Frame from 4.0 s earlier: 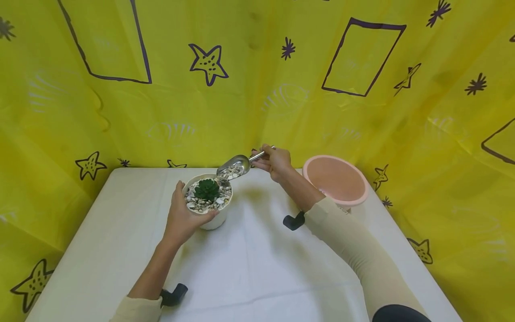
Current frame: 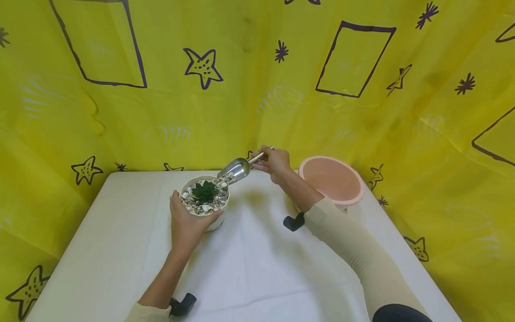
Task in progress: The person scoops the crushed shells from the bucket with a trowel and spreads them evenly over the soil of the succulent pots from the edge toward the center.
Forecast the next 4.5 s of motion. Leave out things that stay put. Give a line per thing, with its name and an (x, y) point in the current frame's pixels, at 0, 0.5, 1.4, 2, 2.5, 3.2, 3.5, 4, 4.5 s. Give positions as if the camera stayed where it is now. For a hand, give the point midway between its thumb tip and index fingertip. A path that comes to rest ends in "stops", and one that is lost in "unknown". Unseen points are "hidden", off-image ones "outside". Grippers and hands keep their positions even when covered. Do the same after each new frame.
metal scoop: (241, 167) (240, 167) (235, 164) (234, 164) (232, 164) stops

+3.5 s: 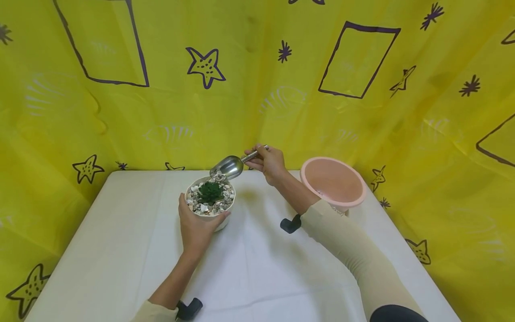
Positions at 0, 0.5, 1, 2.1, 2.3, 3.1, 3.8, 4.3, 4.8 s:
metal scoop: (233, 165) (233, 164) (231, 164) (226, 165) (227, 163) (250, 159) (326, 155) (338, 176) (332, 190)
right hand: (259, 147) (259, 146) (257, 145) (250, 144) (252, 143) (281, 142) (361, 140) (366, 155) (339, 169)

